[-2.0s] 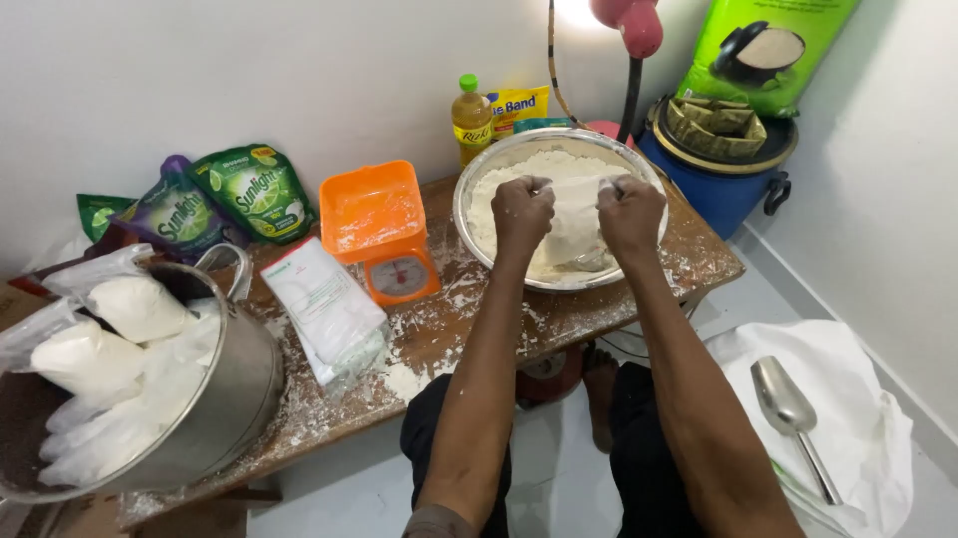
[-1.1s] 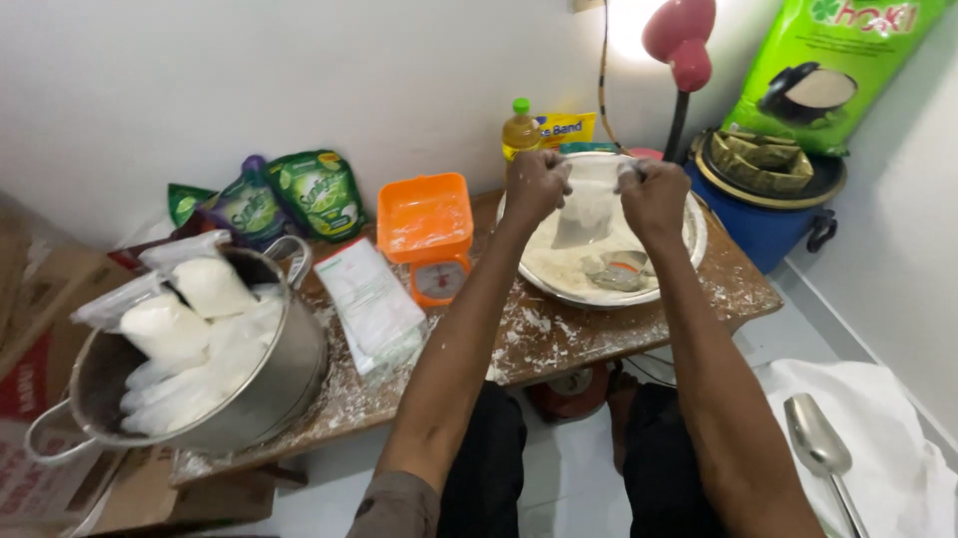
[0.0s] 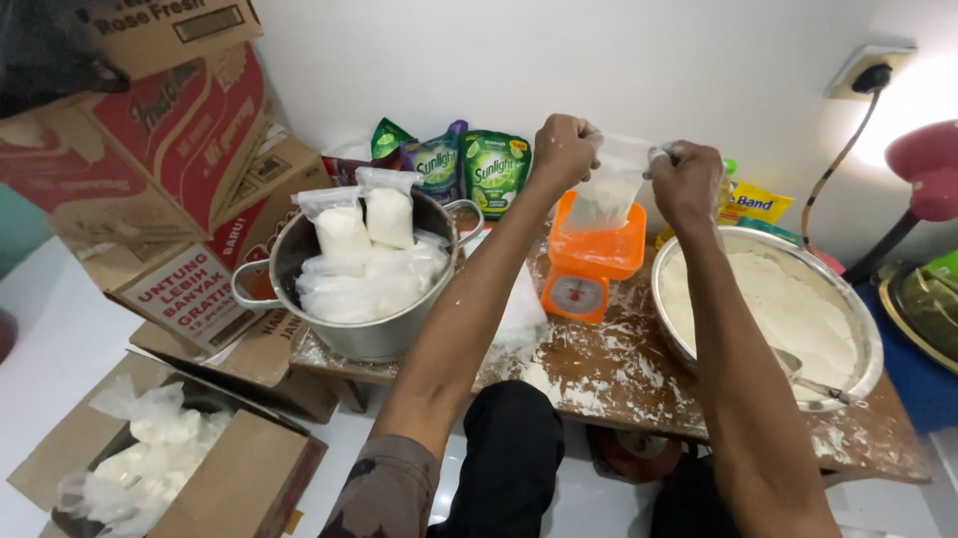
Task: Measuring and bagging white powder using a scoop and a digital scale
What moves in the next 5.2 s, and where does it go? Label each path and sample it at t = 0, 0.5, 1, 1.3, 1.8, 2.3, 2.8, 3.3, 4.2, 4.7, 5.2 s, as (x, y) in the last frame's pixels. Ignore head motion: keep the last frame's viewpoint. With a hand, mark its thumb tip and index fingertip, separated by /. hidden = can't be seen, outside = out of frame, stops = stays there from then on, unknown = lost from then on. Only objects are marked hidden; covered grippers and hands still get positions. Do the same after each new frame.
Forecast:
clear plastic bag of white powder: (608, 185) (601, 195) (603, 203) (603, 202) (605, 202) (604, 203) (604, 203) (603, 203) (627, 185) (704, 200) (796, 256)
left hand: (594, 142)/(600, 149) (582, 153)/(589, 156) (590, 160)/(593, 168) (605, 158)/(589, 164) (608, 148)/(580, 165) (544, 130)/(554, 161) (555, 144)/(559, 170) (595, 162)/(579, 166) (624, 135)/(620, 141) (707, 146)/(705, 156) (808, 200)/(803, 209)
right hand: (661, 158)/(653, 164) (645, 167)/(638, 169) (643, 178)/(639, 186) (639, 174)/(642, 194) (651, 160)/(643, 201) (666, 182)/(657, 206) (673, 186)/(658, 206) (647, 170)/(641, 196) (679, 161)/(665, 165) (767, 181)/(748, 183) (877, 240)/(857, 235)

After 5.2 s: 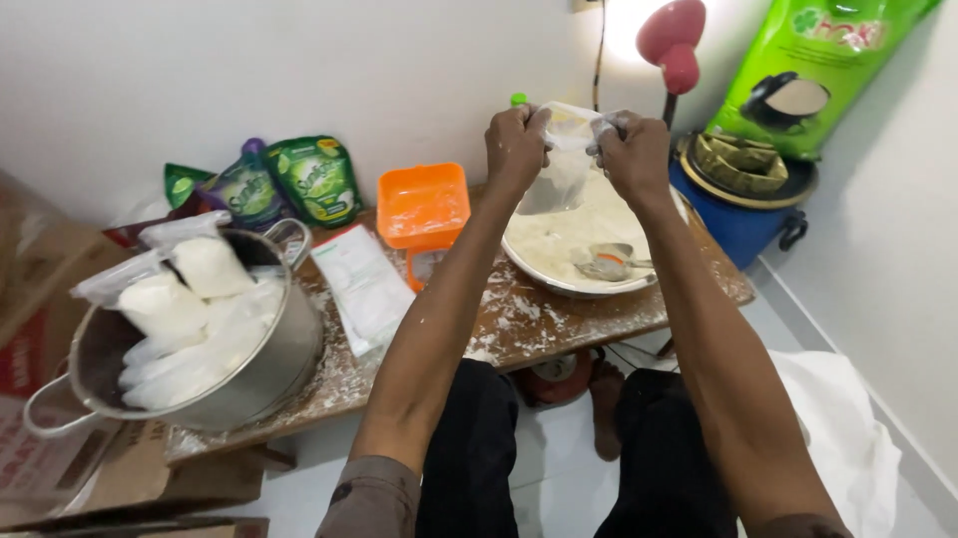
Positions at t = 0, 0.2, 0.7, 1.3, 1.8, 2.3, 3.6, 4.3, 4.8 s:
clear plastic bag of white powder: (561, 164) (595, 181) (625, 193) (600, 199) (581, 195) (579, 200) (616, 225) (648, 238) (633, 212)
metal scoop: (609, 262) (609, 262) (609, 262) (622, 252) (615, 244) (613, 235) (684, 217) (664, 203) (722, 165)
left hand: (543, 113)/(547, 121) (583, 129)/(585, 142) (612, 151)/(611, 166) (586, 162)/(588, 180) (567, 156)/(572, 173) (564, 159)/(569, 175) (607, 184)/(609, 190) (642, 199)/(644, 205) (619, 175)/(624, 182)
right hand: (608, 128)/(595, 129) (640, 143)/(629, 148) (659, 171)/(654, 172) (660, 239)/(663, 248) (655, 246)/(653, 252) (654, 246)/(652, 253) (746, 238)/(741, 249) (706, 173)/(714, 184) (755, 144)/(775, 161)

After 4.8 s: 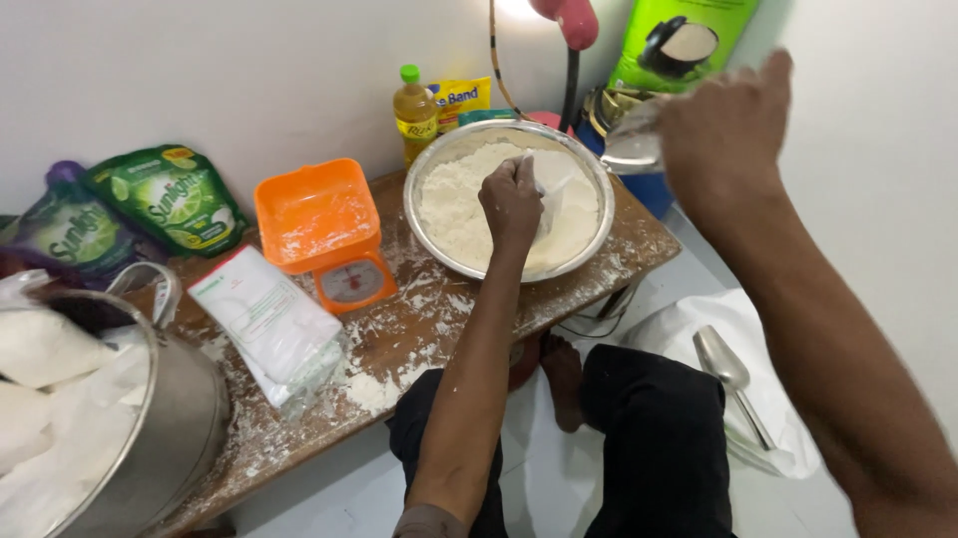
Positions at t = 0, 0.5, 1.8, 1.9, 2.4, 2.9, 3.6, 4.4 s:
clear plastic bag of white powder: (549, 197) (524, 185) (533, 193) (534, 193) (537, 195) (541, 206) (528, 185) (365, 169)
metal scoop: (635, 142) (568, 228) (541, 238) (541, 238) (540, 241) (527, 239) stops
left hand: (528, 160)/(534, 166) (502, 151)/(509, 162) (516, 156)/(521, 162) (517, 156)/(522, 162) (522, 159)/(525, 164) (524, 162)/(529, 167) (507, 137)/(510, 146) (317, 103)/(335, 113)
right hand: (664, 113)/(686, 129) (615, 221)/(609, 232) (581, 236)/(579, 243) (579, 238)/(577, 244) (577, 240)/(577, 248) (560, 169)/(558, 195) (562, 157)/(551, 170) (395, 118)/(391, 130)

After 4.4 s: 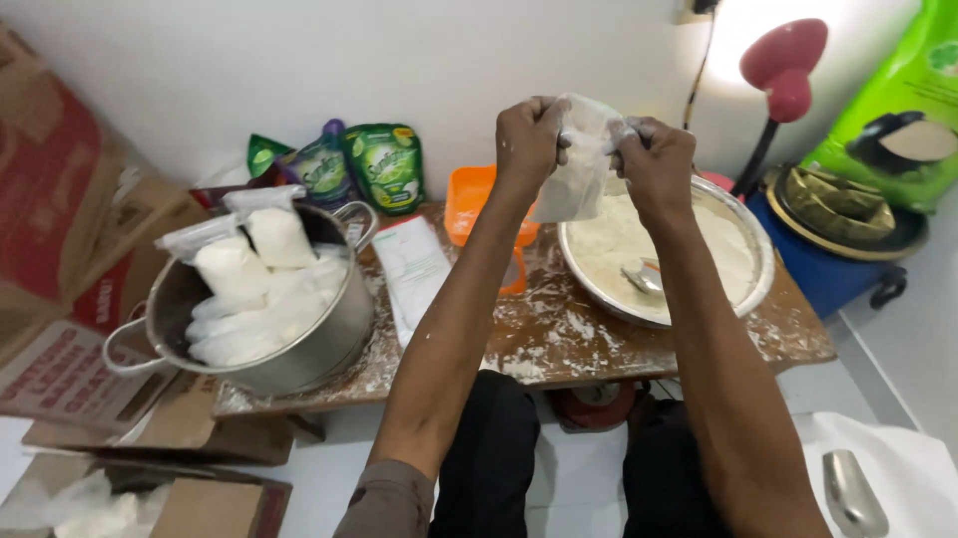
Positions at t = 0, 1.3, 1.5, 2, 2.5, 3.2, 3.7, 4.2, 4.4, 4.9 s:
clear plastic bag of white powder: (576, 164) (495, 179) (496, 177) (500, 174) (502, 174) (500, 173) (492, 180) stops
left hand: (562, 104)/(570, 116) (468, 132)/(472, 139) (467, 134)/(463, 142) (470, 142)/(474, 143) (477, 137)/(473, 140) (472, 132)/(471, 147) (433, 143)/(454, 159) (403, 169)/(426, 179) (393, 175)/(415, 181) (391, 183)/(411, 181)
right hand: (617, 130)/(608, 140) (518, 151)/(515, 164) (517, 148)/(519, 171) (531, 151)/(516, 182) (531, 167)/(518, 179) (542, 170)/(526, 181) (562, 174)/(543, 181) (616, 181)/(592, 186) (642, 182)/(617, 187) (667, 183)/(642, 187)

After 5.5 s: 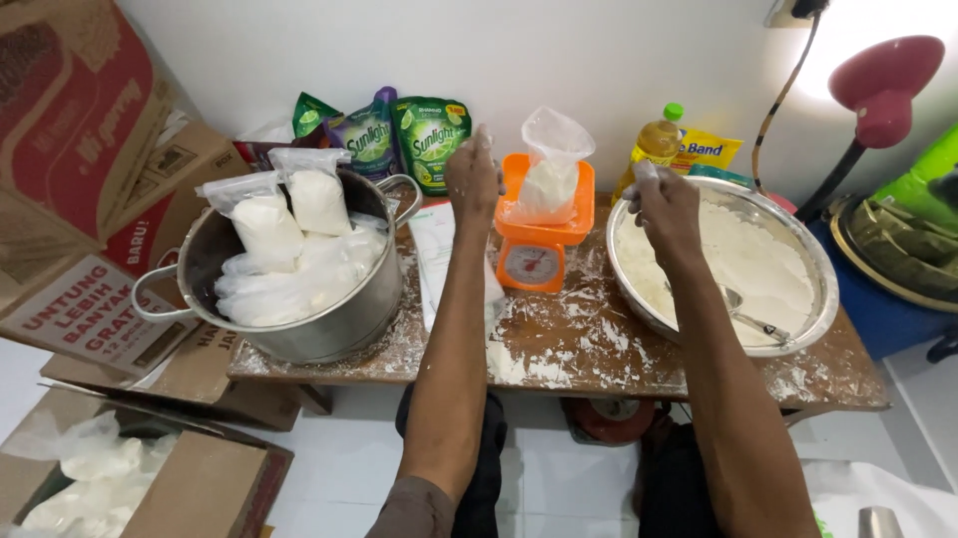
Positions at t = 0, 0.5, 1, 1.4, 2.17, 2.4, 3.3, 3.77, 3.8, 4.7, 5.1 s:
clear plastic bag of white powder: (549, 172) (556, 166) (571, 145) (618, 136) (741, 216) (759, 250) (753, 245) (744, 236) (745, 236) (742, 240) (745, 249)
metal scoop: (728, 302) (728, 302) (728, 302) (728, 302) (728, 302) (728, 302) (728, 300) (731, 290) (730, 291) (752, 288) (801, 293)
left hand: (480, 132)/(494, 144) (543, 128)/(537, 130) (553, 98)/(561, 110) (606, 78)/(612, 87) (754, 164)/(748, 184) (776, 203)/(769, 222) (761, 200)/(758, 217) (748, 193)/(748, 207) (747, 193)/(747, 207) (748, 195)/(746, 210) (750, 205)/(749, 217)
right hand: (647, 164)/(632, 180) (587, 144)/(581, 163) (611, 122)/(599, 135) (656, 108)/(646, 122) (811, 201)/(791, 210) (825, 242)/(804, 251) (756, 325)/(754, 322) (773, 309)/(764, 313) (771, 309)/(762, 313) (795, 308)/(790, 315) (846, 317)/(839, 326)

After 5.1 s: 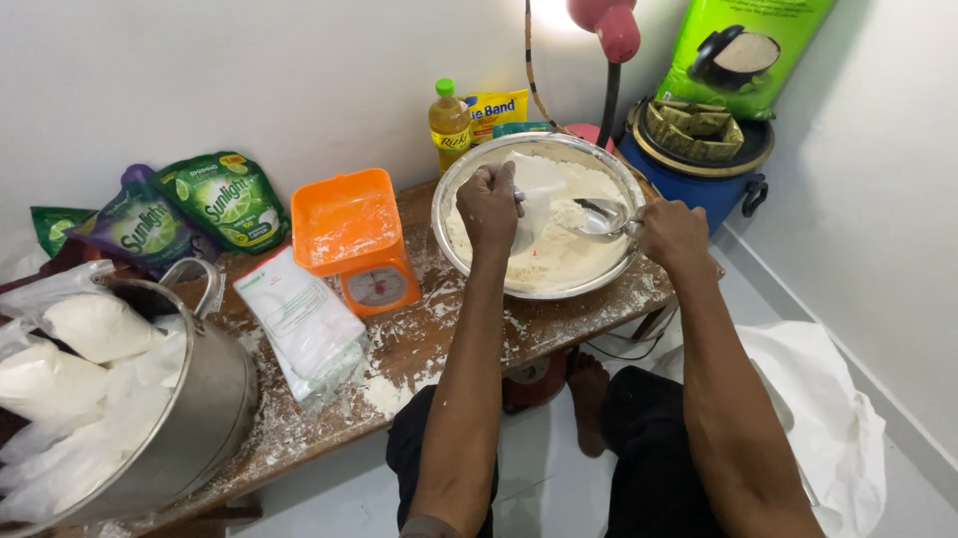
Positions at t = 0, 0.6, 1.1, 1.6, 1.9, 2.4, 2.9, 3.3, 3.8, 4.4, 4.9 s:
clear plastic bag of white powder: (534, 203) (535, 206) (542, 217) (535, 212) (538, 213) (540, 219) stops
metal scoop: (602, 218) (618, 207) (618, 212) (626, 204) (636, 205) (615, 206) (559, 195) (548, 190) (626, 196) (577, 252) (572, 253)
left hand: (509, 167)/(515, 178) (511, 172)/(517, 181) (518, 176)/(522, 188) (513, 179)/(519, 190) (515, 179)/(521, 188) (520, 180)/(526, 188) (535, 186)/(540, 192) (529, 187)/(535, 193) (520, 178)/(526, 188) stops
right hand: (644, 223)/(644, 232) (661, 223)/(654, 222) (668, 231)/(658, 234) (673, 228)/(668, 222) (688, 234)/(686, 225) (672, 229)/(668, 219) (594, 156)/(586, 177) (579, 151)/(585, 161) (686, 171)/(675, 189) (607, 239)/(603, 249) (605, 259)/(612, 262)

